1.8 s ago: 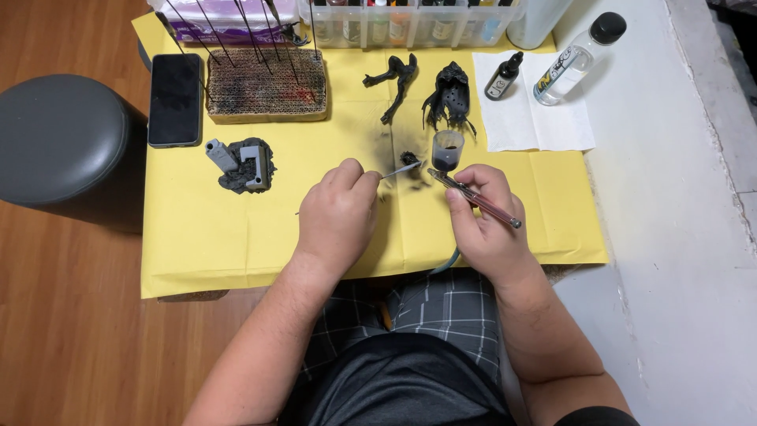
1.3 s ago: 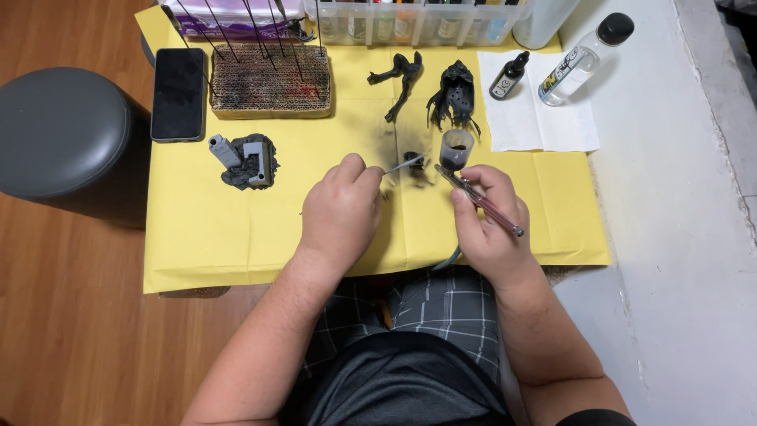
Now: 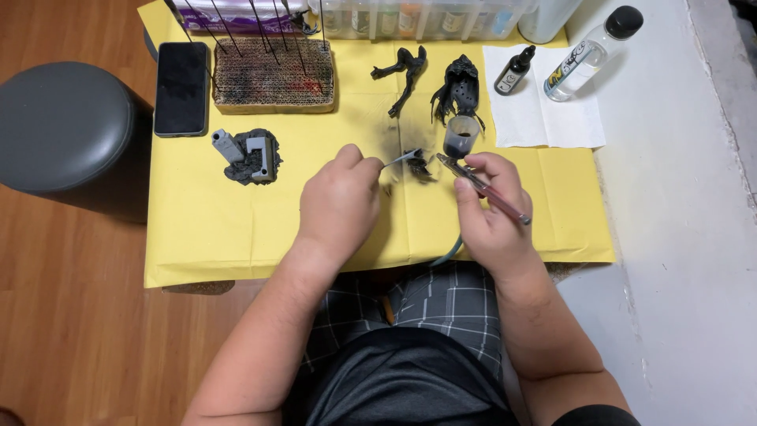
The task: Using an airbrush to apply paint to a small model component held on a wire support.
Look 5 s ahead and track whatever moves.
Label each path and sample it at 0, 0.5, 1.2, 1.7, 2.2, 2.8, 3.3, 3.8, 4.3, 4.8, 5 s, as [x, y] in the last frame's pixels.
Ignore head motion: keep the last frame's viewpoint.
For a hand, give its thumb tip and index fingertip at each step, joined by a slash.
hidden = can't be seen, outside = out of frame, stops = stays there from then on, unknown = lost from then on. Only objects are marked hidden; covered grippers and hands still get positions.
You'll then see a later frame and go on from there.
red and silver airbrush with paint cup: [480, 186] [487, 185] [495, 188] [493, 191] [490, 188] [487, 193] [466, 192] [444, 182] [445, 186] [468, 186] [465, 185]
small black model part on wire clip holder: [415, 160] [422, 162] [423, 164] [423, 166] [423, 167] [417, 139] [396, 147] stops
left hand: [366, 176]/[370, 175] [371, 172]/[378, 170] [372, 171]/[381, 169] [372, 172]/[381, 170] [372, 174]/[381, 172] [396, 186]/[395, 176] [416, 193]/[413, 190] stops
right hand: [468, 178]/[471, 161] [474, 177]/[477, 165] [479, 179]/[482, 163] [475, 182]/[481, 171] [476, 181]/[480, 170] [472, 181]/[477, 162] [455, 183]/[456, 167] [432, 172]/[434, 162] [431, 177]/[435, 168] [453, 175]/[456, 160] [448, 176]/[450, 161]

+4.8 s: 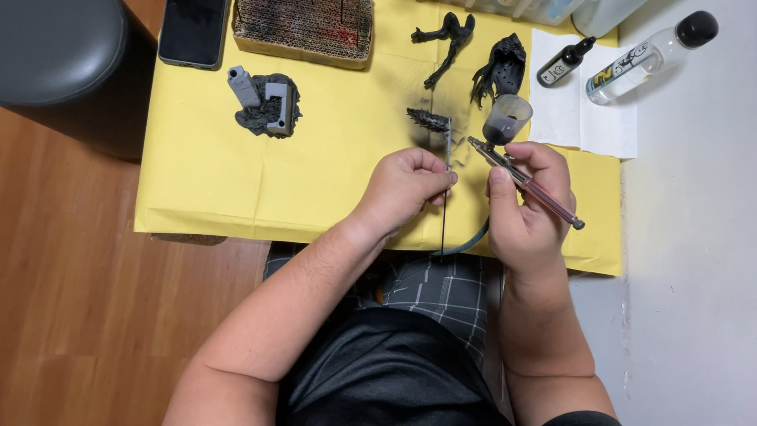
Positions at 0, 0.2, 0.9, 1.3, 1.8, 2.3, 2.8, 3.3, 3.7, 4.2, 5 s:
red and silver airbrush with paint cup: [518, 178] [515, 175] [510, 176] [528, 179] [521, 179] [507, 173] [523, 172] [508, 173] [507, 175] [503, 179] [509, 175]
small black model part on wire clip holder: [434, 122] [434, 120] [438, 119] [444, 118] [450, 115] [452, 117] [455, 118] stops
right hand: [503, 163]/[510, 146] [498, 163]/[504, 147] [498, 163]/[507, 154] [513, 167]/[523, 152] [509, 167]/[516, 150] [497, 163]/[504, 153] [514, 156]/[525, 150] [499, 162]/[508, 154] [500, 163]/[508, 155] [495, 167]/[502, 159] [501, 165]/[510, 157]

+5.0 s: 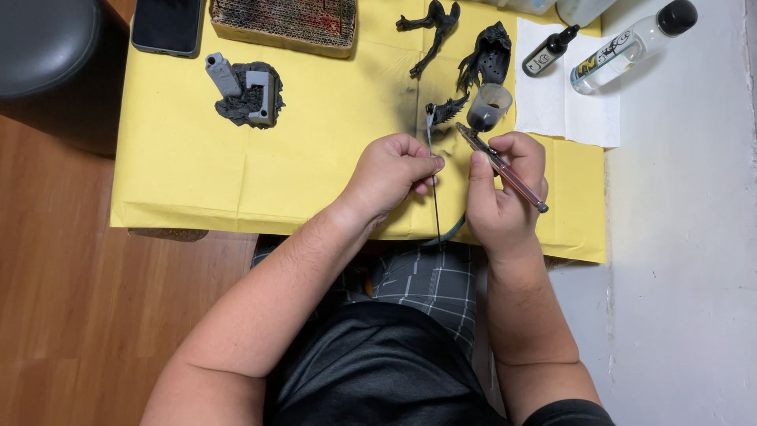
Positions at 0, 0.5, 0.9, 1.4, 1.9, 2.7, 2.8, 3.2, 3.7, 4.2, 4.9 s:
red and silver airbrush with paint cup: [497, 163] [496, 162] [489, 164] [502, 166] [504, 159] [494, 163] [496, 161] [505, 159] [509, 154] [512, 157] [525, 153]
right hand: [489, 153]/[498, 145] [488, 151]/[499, 145] [480, 154]/[490, 146] [492, 155]/[501, 138] [493, 147]/[503, 139] [485, 153]/[493, 145] [488, 152]/[497, 144] [498, 147]/[507, 139] [502, 145]/[509, 136] [502, 147]/[511, 138] [514, 142]/[519, 131]

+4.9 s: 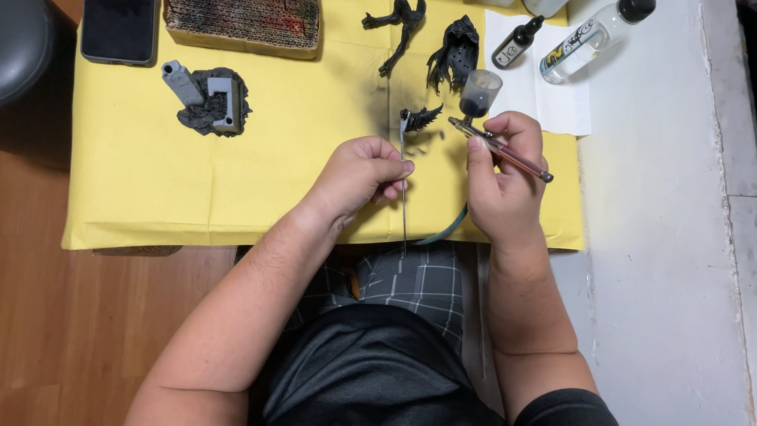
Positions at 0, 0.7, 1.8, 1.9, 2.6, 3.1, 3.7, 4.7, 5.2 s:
red and silver airbrush with paint cup: [496, 147] [484, 162] [499, 162] [498, 168] [461, 178] [455, 176] [493, 172] [544, 182] [491, 171]
small black model part on wire clip holder: [416, 120] [415, 134] [418, 141] [415, 138] [407, 136] [402, 135] [418, 137] [430, 102] [425, 117]
left hand: [409, 169]/[403, 169] [398, 188]/[396, 187] [398, 192]/[394, 193] [397, 191]/[393, 191] [397, 189]/[394, 188] [402, 192]/[396, 191] [401, 190]/[395, 189] [371, 101]/[369, 116] [368, 108]/[371, 125]
right hand: [483, 136]/[488, 125] [469, 151]/[472, 138] [486, 149]/[486, 137] [483, 156]/[487, 141] [447, 168]/[450, 155] [439, 168]/[440, 154] [477, 163]/[486, 141] [527, 165]/[536, 142] [475, 163]/[478, 151]

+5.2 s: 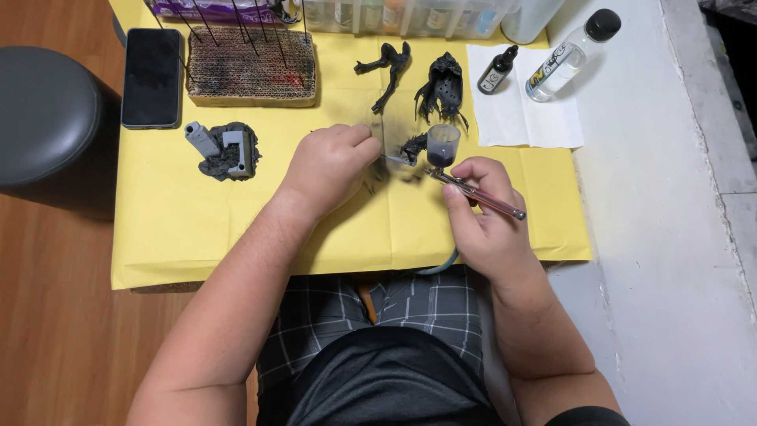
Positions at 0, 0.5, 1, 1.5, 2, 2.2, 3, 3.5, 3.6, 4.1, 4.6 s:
red and silver airbrush with paint cup: [472, 192] [475, 191] [469, 192] [469, 192] [468, 187] [464, 185] [483, 193] [498, 195] [502, 197] [497, 185] [495, 189]
small black model part on wire clip holder: [412, 148] [412, 151] [413, 152] [414, 151] [414, 158] [415, 160] [418, 153] [421, 144] stops
left hand: [359, 145]/[363, 159] [359, 145]/[362, 160] [359, 147]/[362, 161] [361, 147]/[364, 161] [360, 154]/[371, 164] [360, 156]/[371, 165] [364, 152]/[366, 165] [368, 147]/[368, 156] [371, 145]/[370, 149] [370, 153]/[372, 155] [371, 155]/[372, 158]
right hand: [456, 186]/[457, 175] [460, 183]/[463, 173] [455, 185]/[459, 175] [457, 185]/[461, 174] [457, 181]/[458, 171] [453, 178]/[455, 168] [471, 182]/[471, 170] [486, 181]/[492, 162] [490, 178]/[497, 159] [481, 173]/[488, 159] [479, 174]/[486, 160]

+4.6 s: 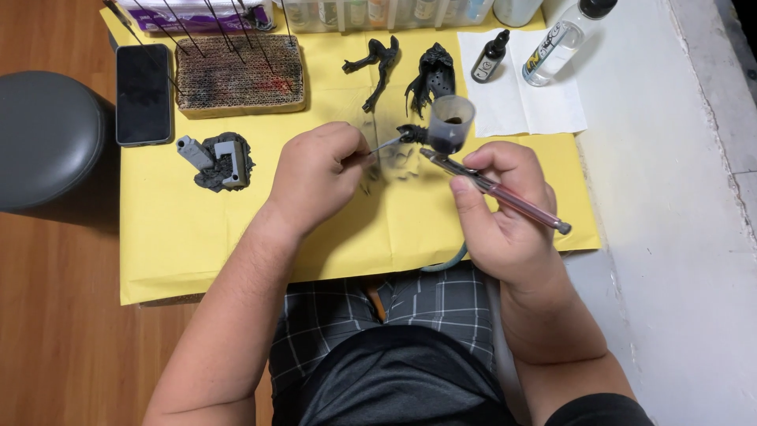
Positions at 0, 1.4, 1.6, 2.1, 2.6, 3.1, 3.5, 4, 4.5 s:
red and silver airbrush with paint cup: [485, 185] [452, 174] [452, 175] [451, 175] [446, 177] [436, 177] [455, 172] [449, 186] [451, 186]
small black model part on wire clip holder: [410, 135] [398, 146] [400, 147] [398, 147] [394, 149] stops
left hand: [362, 155]/[363, 159] [395, 184]/[386, 187] [395, 183]/[386, 187] [395, 180]/[385, 184] stops
right hand: [468, 170]/[473, 156] [442, 167]/[442, 157] [441, 168]/[442, 157] [441, 168]/[445, 158] [434, 166]/[433, 156] [426, 166]/[426, 159] [445, 165]/[442, 149] [436, 179]/[438, 169] [442, 181]/[445, 170]

